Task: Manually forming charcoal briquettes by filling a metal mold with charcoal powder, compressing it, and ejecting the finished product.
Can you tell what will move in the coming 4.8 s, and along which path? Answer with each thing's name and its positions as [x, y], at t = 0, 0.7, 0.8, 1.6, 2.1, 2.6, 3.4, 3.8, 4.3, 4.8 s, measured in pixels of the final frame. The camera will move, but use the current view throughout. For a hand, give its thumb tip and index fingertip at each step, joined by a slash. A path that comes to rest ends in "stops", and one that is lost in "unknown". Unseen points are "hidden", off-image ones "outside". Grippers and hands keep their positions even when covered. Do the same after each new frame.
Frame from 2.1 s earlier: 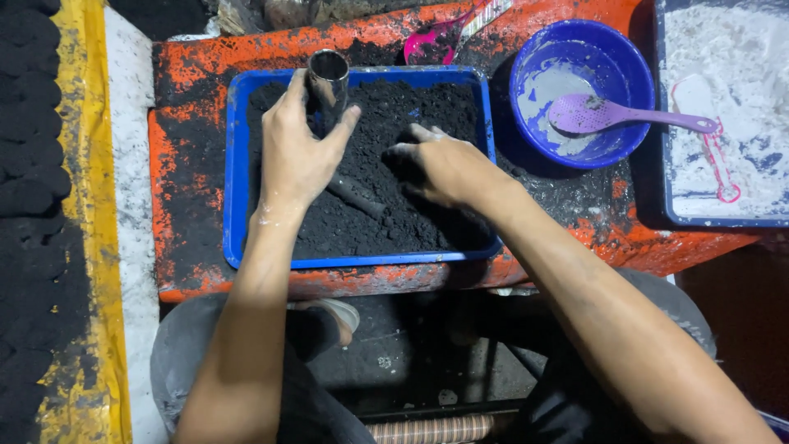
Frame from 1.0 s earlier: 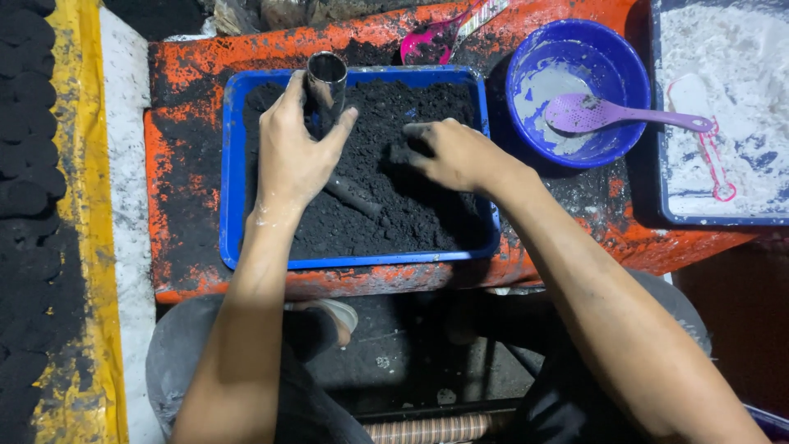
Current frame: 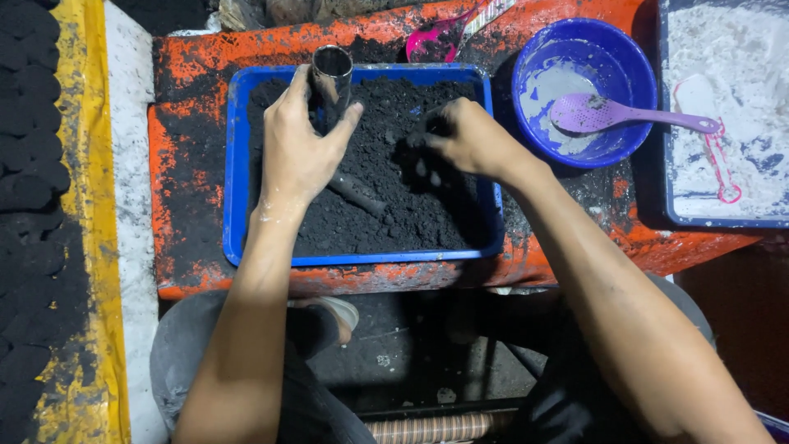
left hand: [358, 102]/[339, 93] [358, 103]/[335, 98] [355, 103]/[336, 89] [361, 105]/[337, 87] [357, 108]/[318, 73] [357, 104]/[335, 98] [357, 102]/[335, 95] [354, 102]/[334, 99] [358, 105]/[336, 104] [357, 103]/[337, 97]
right hand: [422, 142]/[416, 140] [410, 122]/[426, 143] [406, 141]/[411, 98] [424, 149]/[429, 105] [411, 143]/[422, 146] [397, 159]/[418, 120] [416, 168]/[458, 160] [445, 221]/[390, 160] [412, 162]/[430, 163] [418, 140]/[454, 147]

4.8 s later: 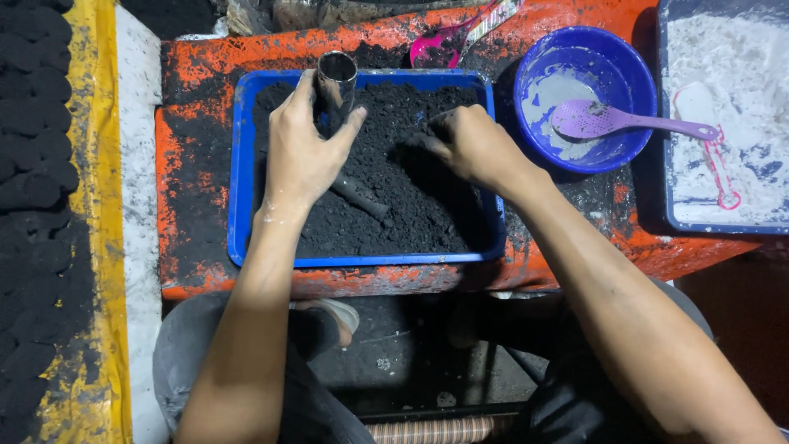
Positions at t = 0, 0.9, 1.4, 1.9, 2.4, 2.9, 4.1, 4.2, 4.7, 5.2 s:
shiny metal tube mold: [337, 89] [333, 89] [294, 72] [314, 77] stops
dark cylindrical plunger rod: [360, 196] [344, 190] [316, 207] stops
left hand: [362, 106]/[343, 100] [360, 103]/[333, 83] [326, 91]/[294, 68] [344, 96]/[314, 76] stops
right hand: [422, 143]/[457, 151] [366, 208]/[368, 167] [323, 193]/[337, 171] [417, 195]/[385, 164] [437, 145]/[429, 133] [413, 160]/[418, 119] [369, 223]/[370, 183] [371, 190]/[382, 175] [387, 158]/[389, 155] [399, 168]/[444, 168]

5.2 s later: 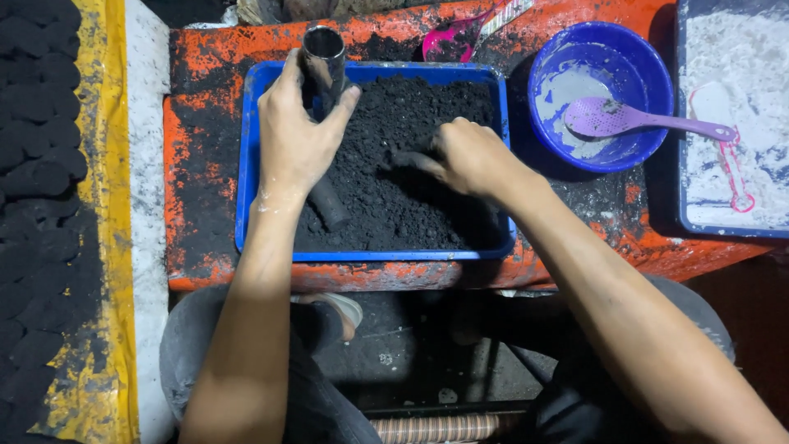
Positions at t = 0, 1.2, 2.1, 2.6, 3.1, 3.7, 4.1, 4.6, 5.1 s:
shiny metal tube mold: [324, 69] [329, 72] [332, 73] stops
right hand: [411, 164]/[457, 165] [391, 142]/[397, 92] [430, 153]/[394, 131] [442, 220]/[425, 214] [422, 162]/[419, 136] [465, 212]/[421, 171] [452, 228]/[454, 234] [420, 165]/[421, 136] [397, 190]/[391, 166]

